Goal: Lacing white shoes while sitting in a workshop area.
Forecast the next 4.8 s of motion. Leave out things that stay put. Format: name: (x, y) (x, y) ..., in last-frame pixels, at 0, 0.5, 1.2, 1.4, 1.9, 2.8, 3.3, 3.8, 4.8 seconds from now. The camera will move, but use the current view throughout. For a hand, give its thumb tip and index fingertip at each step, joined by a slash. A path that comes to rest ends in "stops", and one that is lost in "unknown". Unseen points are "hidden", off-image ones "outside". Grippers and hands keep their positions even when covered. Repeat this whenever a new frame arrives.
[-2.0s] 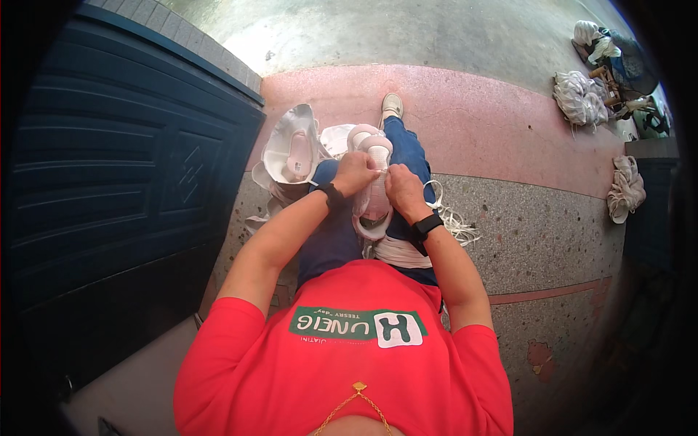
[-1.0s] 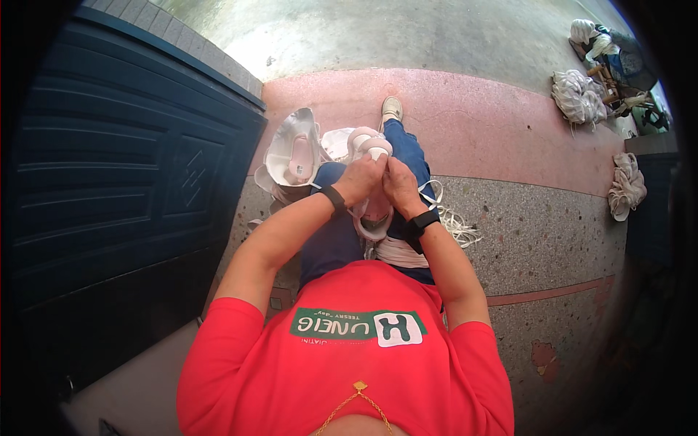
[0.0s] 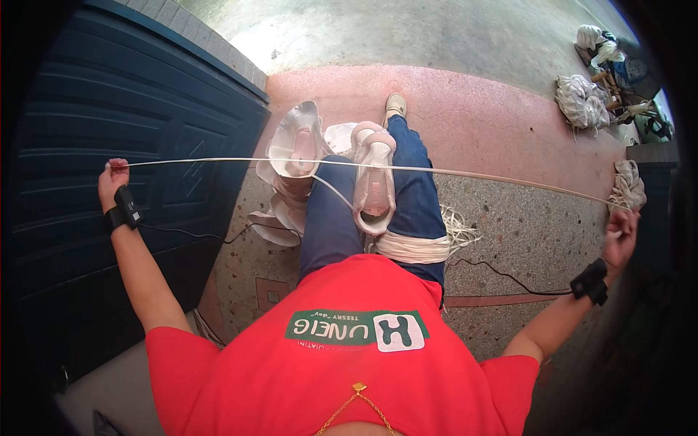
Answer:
left hand: (112, 157)/(115, 155) (343, 167)/(346, 162) (358, 171)/(356, 171) (364, 172)/(361, 171) (367, 183)/(361, 176) (358, 181)/(361, 177) (357, 180)/(362, 176) (379, 179)/(376, 178) (365, 179)/(359, 174)
right hand: (634, 218)/(635, 206) (421, 182)/(419, 182) (393, 173)/(393, 176) (390, 173)/(391, 174) (387, 183)/(395, 177) (386, 181)/(384, 178) (388, 178)/(386, 175) (391, 175)/(395, 169) (370, 177)/(373, 182)

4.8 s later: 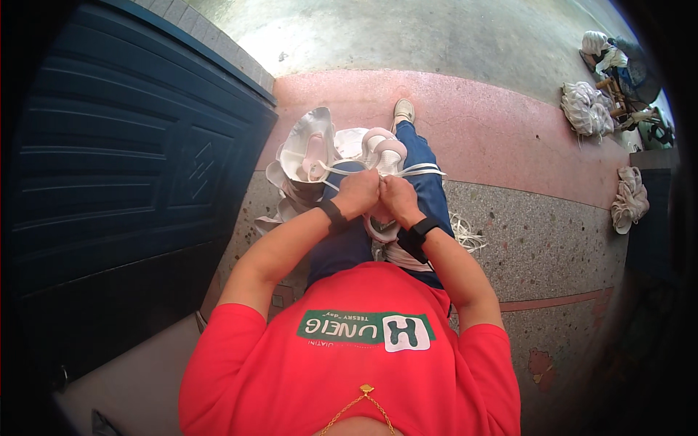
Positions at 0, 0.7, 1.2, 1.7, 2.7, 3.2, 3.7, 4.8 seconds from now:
white shoelace: (386, 174) (390, 172) (385, 173) (388, 173) (389, 173) (389, 172) (401, 172) (393, 171)
left hand: (378, 187)/(372, 181) (372, 181)/(371, 178) (371, 181)/(375, 176) (372, 167)/(371, 170) (376, 193)/(375, 184) (369, 186)/(377, 179) (395, 183)/(398, 180) (386, 152)/(393, 147)
right hand: (383, 185)/(385, 189) (383, 187)/(383, 189) (385, 191)/(385, 191) (383, 185)/(380, 193) (383, 185)/(375, 185) (377, 180)/(377, 185) (404, 187)/(402, 193) (410, 149)/(397, 150)

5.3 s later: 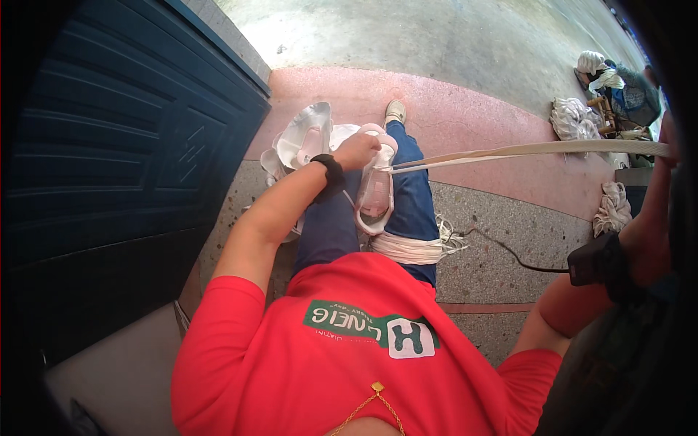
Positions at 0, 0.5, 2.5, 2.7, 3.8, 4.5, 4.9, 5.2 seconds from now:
white shoelace: (409, 167) (416, 175) (411, 158) (423, 159) (377, 174) (378, 173) (380, 172) (388, 175)
left hand: (374, 154)/(380, 151) (376, 166)/(381, 161) (386, 158)/(385, 157) (426, 161)/(426, 166) (359, 178)/(360, 178) (361, 175)/(359, 176) (365, 186)/(362, 183) (378, 179)/(375, 177)

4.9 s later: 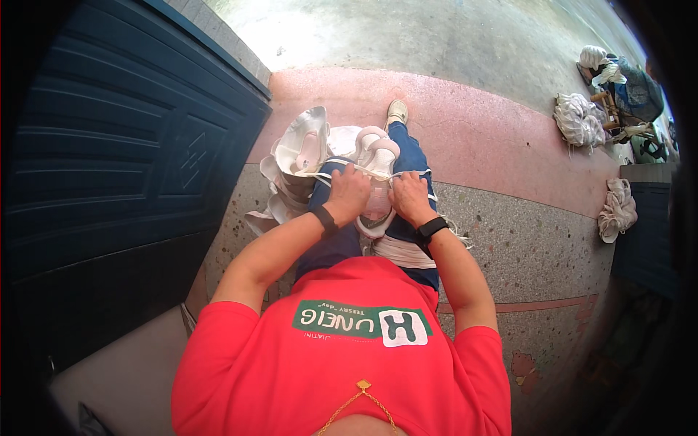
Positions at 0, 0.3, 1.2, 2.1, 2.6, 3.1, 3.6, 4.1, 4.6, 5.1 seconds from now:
white shoelace: (380, 175) (388, 178) (400, 184) (371, 175) (370, 175) (401, 188) (375, 182) stops
left hand: (365, 190)/(361, 186) (377, 182)/(375, 180) (399, 178)/(397, 161) (355, 173)/(360, 161) (354, 169)/(361, 155) (400, 186)/(406, 183) (229, 106)/(227, 110) (355, 182)/(354, 182) (354, 182)/(350, 184) (368, 197)/(358, 193)
right hand: (389, 191)/(397, 189) (392, 189)/(394, 188) (636, 193)/(632, 181) (371, 188)/(365, 185) (413, 164)/(412, 173) unknown

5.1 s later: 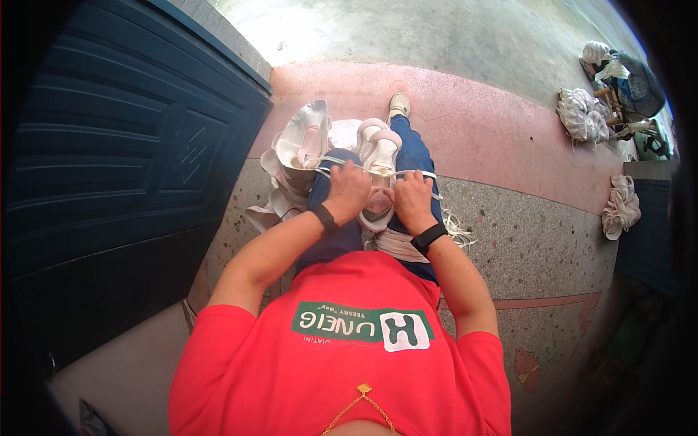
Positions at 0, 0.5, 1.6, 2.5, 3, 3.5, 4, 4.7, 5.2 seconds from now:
left hand: (372, 189)/(362, 186) (376, 186)/(375, 180) (370, 183)/(367, 179) (384, 188)/(382, 186) (383, 184)/(383, 173) (382, 187)/(375, 185) (377, 200)/(371, 198) (375, 198)/(374, 194) (368, 174)/(375, 161)
right hand: (392, 190)/(400, 190) (395, 189)/(394, 186) (376, 207)/(376, 208) (395, 185)/(394, 187) (392, 179)/(392, 186) (407, 175)/(406, 181) (391, 184)/(393, 186) (384, 180)/(384, 176) (380, 186)/(380, 179)

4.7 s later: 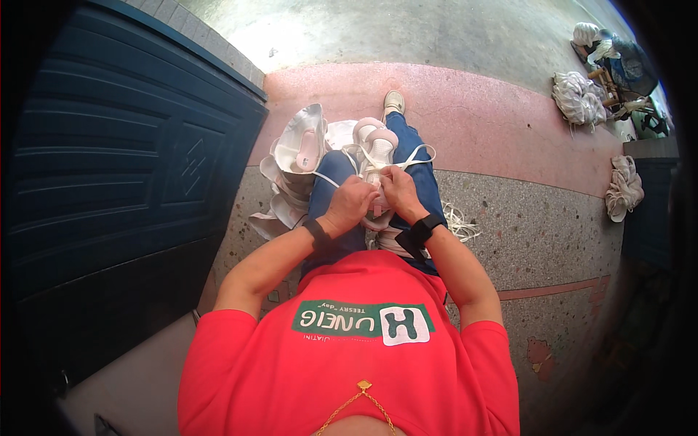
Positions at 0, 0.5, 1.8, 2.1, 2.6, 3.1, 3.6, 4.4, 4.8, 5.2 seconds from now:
left hand: (374, 196)/(373, 192) (366, 173)/(371, 160) (343, 146)/(351, 150) (348, 151)/(353, 151) (230, 134)/(230, 121) (274, 134)/(274, 125) (377, 169)/(377, 163) (351, 156)/(350, 165) (364, 162)/(363, 163) (301, 135)/(303, 138)
right hand: (382, 178)/(382, 174) (378, 184)/(378, 177) (393, 172)/(389, 171) (396, 177)/(398, 180) (409, 164)/(410, 165) (397, 188)/(398, 186) (398, 207)/(403, 209) (418, 210)/(414, 215) (546, 234)/(543, 240) (553, 228)/(551, 235)

